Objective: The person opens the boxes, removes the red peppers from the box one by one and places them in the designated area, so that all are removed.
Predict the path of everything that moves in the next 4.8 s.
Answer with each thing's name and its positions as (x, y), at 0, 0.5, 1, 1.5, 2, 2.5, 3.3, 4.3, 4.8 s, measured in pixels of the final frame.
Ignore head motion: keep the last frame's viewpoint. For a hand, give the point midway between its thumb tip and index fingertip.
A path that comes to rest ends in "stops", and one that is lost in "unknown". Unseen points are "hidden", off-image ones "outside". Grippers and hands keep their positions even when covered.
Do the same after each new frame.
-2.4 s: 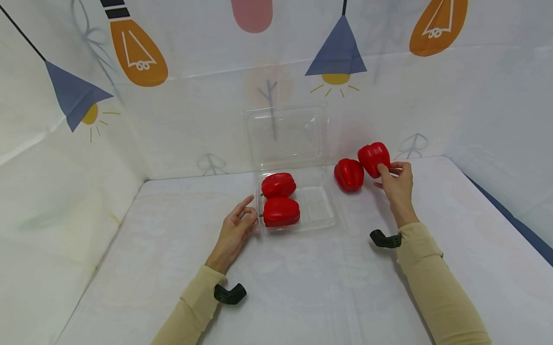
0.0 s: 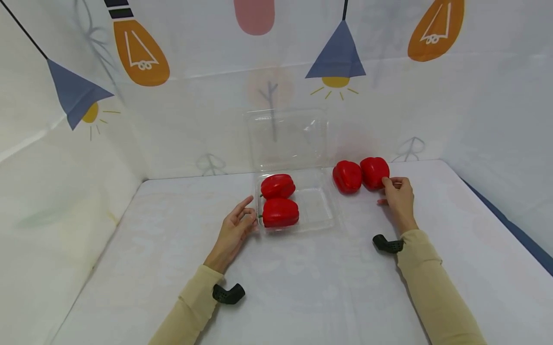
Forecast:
right hand: (392, 178) (399, 177) (400, 165) (367, 169) (348, 178) (335, 186) (316, 198) (302, 205) (290, 209)

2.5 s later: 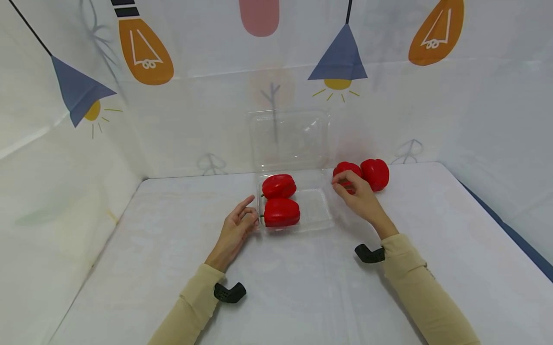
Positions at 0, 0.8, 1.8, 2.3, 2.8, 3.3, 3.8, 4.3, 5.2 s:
right hand: (336, 186) (318, 198) (303, 204) (292, 209) (283, 212) (280, 213) (281, 214) (282, 212) (289, 201)

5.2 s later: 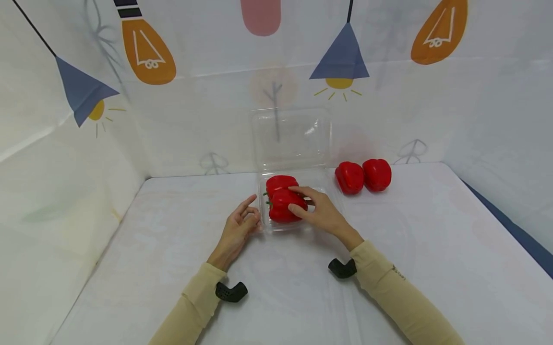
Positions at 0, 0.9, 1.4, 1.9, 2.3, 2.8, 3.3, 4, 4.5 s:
red bell pepper: (287, 206) (289, 202) (301, 195) (314, 192) (326, 188) (336, 188) (347, 186) (354, 189) (357, 194)
right hand: (290, 200) (295, 198) (306, 192) (321, 187) (334, 180) (345, 181) (360, 177) (366, 182) (370, 186)

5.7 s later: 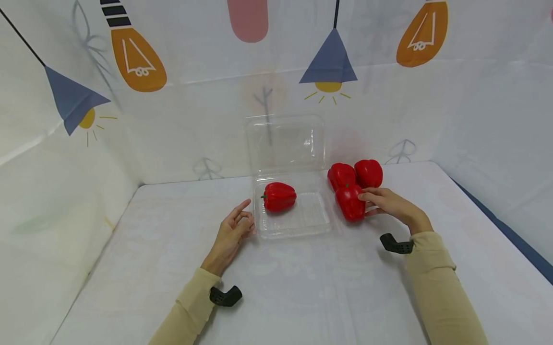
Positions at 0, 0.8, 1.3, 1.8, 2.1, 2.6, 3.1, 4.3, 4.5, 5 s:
right hand: (363, 196) (366, 196) (367, 196) (367, 195) (367, 195) (368, 194) (373, 184) (349, 184) (345, 187) (339, 187)

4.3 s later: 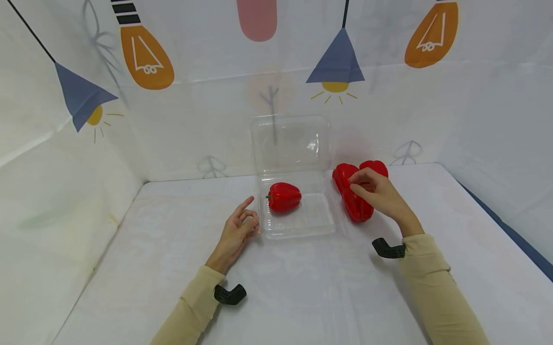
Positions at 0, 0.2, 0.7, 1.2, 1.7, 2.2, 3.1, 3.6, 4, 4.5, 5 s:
right hand: (355, 185) (350, 187) (345, 187) (335, 190) (320, 198) (307, 203) (291, 202) (278, 199) (275, 202) (278, 202) (283, 199)

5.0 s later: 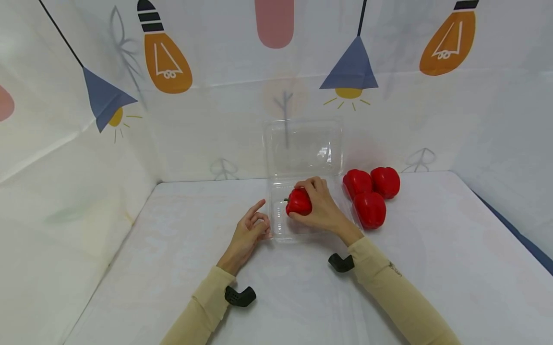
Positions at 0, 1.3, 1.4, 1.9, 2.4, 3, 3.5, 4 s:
red bell pepper: (301, 202) (318, 201) (319, 201) (328, 199) (347, 190) (390, 184) (398, 187) (405, 191)
right hand: (294, 202) (314, 202) (316, 201) (327, 197) (350, 186) (395, 176) (407, 176) (415, 179)

